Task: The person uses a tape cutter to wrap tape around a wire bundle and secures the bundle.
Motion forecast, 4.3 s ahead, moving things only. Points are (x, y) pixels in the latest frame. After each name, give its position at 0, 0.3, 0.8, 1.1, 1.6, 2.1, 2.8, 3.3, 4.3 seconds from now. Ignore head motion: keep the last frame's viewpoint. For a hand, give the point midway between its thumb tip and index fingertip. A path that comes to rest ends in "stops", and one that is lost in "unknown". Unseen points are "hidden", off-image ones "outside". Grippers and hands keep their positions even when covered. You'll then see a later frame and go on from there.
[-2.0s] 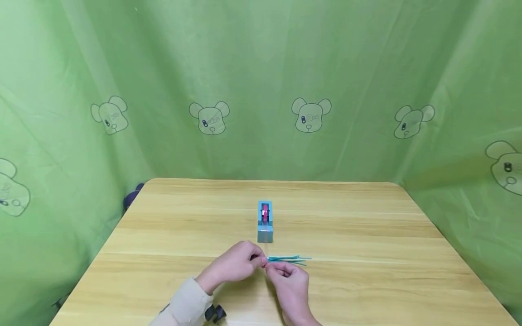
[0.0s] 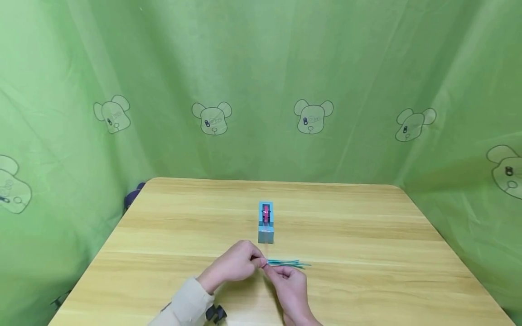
right hand: (277, 265) (277, 267) (279, 269) (280, 267) (282, 263) (284, 257) (287, 241) (286, 231) (286, 240)

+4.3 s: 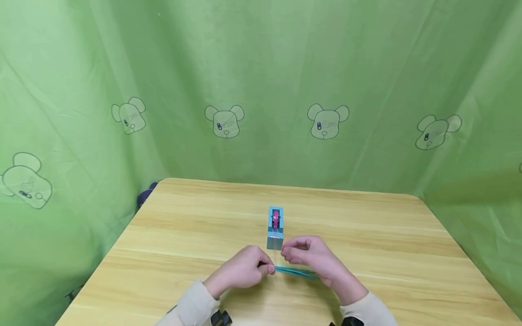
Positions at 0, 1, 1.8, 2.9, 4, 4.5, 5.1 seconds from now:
right hand: (296, 248) (292, 269) stops

